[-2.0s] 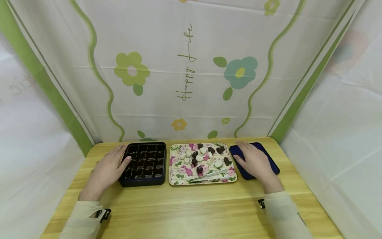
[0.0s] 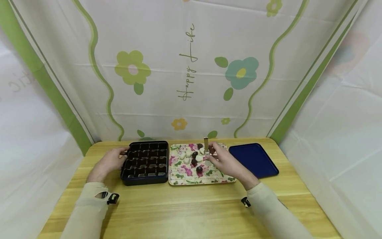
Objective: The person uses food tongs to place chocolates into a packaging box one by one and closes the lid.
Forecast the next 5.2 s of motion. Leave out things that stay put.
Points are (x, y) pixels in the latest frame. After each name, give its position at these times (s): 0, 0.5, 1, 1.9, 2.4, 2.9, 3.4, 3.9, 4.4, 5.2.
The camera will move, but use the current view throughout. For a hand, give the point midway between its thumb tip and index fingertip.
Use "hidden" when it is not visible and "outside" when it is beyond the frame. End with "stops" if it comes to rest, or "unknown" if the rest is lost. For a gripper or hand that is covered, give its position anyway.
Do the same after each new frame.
metal food tongs: (207, 149) (198, 150) (190, 157) (185, 162) (188, 151) (186, 151) (177, 148) (161, 160) (158, 161) (192, 142)
white chocolate: (186, 160) (186, 160) (186, 160) (186, 160) (186, 160) (187, 161) (175, 159) (161, 169) (161, 173) (161, 173)
right hand: (206, 155) (197, 148) (188, 156) (183, 166) (186, 152) (185, 148) (176, 152) (159, 163) (157, 164) (189, 144)

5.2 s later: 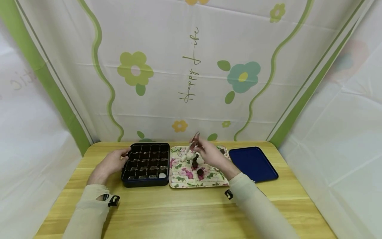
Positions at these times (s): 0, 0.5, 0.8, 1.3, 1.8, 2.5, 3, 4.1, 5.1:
metal food tongs: (193, 145) (205, 146) (215, 144) (217, 144) (220, 150) (221, 152) (227, 154) (209, 149) (164, 153)
white chocolate: (219, 166) (219, 166) (219, 166) (219, 166) (219, 166) (219, 166) (216, 168) (202, 161) (163, 164)
right hand: (191, 146) (204, 148) (214, 144) (215, 145) (219, 151) (221, 152) (227, 153) (208, 150) (164, 152)

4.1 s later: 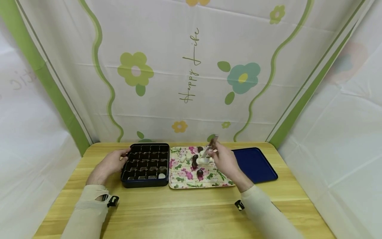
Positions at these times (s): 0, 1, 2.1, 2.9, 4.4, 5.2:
metal food tongs: (209, 149) (164, 153) (160, 153) (162, 151) (186, 147) (163, 145)
white chocolate: (202, 161) (162, 164) (163, 166) stops
white chocolate: (189, 156) hidden hidden hidden (189, 157) (164, 154)
right hand: (208, 150) (164, 153) (158, 152) (160, 154) (187, 145) (161, 147)

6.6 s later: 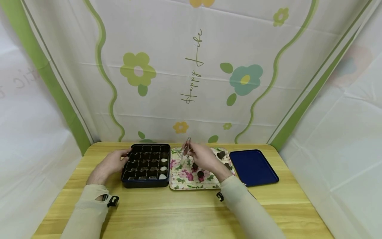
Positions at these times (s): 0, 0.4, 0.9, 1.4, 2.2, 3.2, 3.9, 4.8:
metal food tongs: (186, 149) (183, 153) (191, 152) (190, 148) (181, 141) (165, 139) (180, 134) (208, 143)
white chocolate: (183, 160) (183, 160) (183, 166) (186, 163) (178, 151) (164, 151) stops
right hand: (183, 151) (182, 154) (189, 152) (188, 149) (178, 143) (162, 141) (177, 137) (207, 145)

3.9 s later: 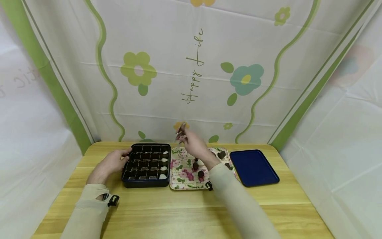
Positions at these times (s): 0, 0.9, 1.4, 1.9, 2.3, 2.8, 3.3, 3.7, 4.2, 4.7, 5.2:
metal food tongs: (180, 133) (209, 143) (213, 148) (210, 153) (210, 152) (199, 157) (194, 158) (197, 154) (199, 151) (204, 161) (203, 160)
dark chocolate piece: (195, 166) (195, 166) (195, 166) (195, 166) (195, 166) (194, 167) (192, 168) (189, 171) (187, 168) stops
right hand: (177, 137) (207, 145) (211, 152) (209, 155) (208, 154) (198, 159) (194, 162) (196, 155) (197, 151) (203, 164) (203, 161)

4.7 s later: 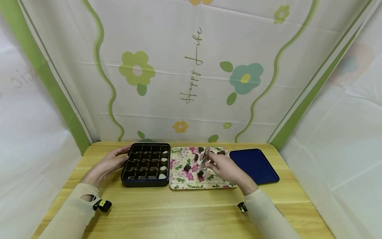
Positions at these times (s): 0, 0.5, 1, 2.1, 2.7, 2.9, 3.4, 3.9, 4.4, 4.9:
metal food tongs: (204, 161) (203, 159) (209, 155) (207, 158) (194, 156) (189, 156) (184, 153) (159, 156) (151, 162) (151, 163)
dark chocolate piece: (187, 168) (187, 168) (187, 168) (187, 168) (187, 168) (186, 169) (182, 165) (156, 166) (150, 173) (150, 175)
right hand: (203, 164) (203, 161) (207, 155) (205, 158) (192, 157) (187, 156) (181, 156) (158, 160) (149, 165) (148, 167)

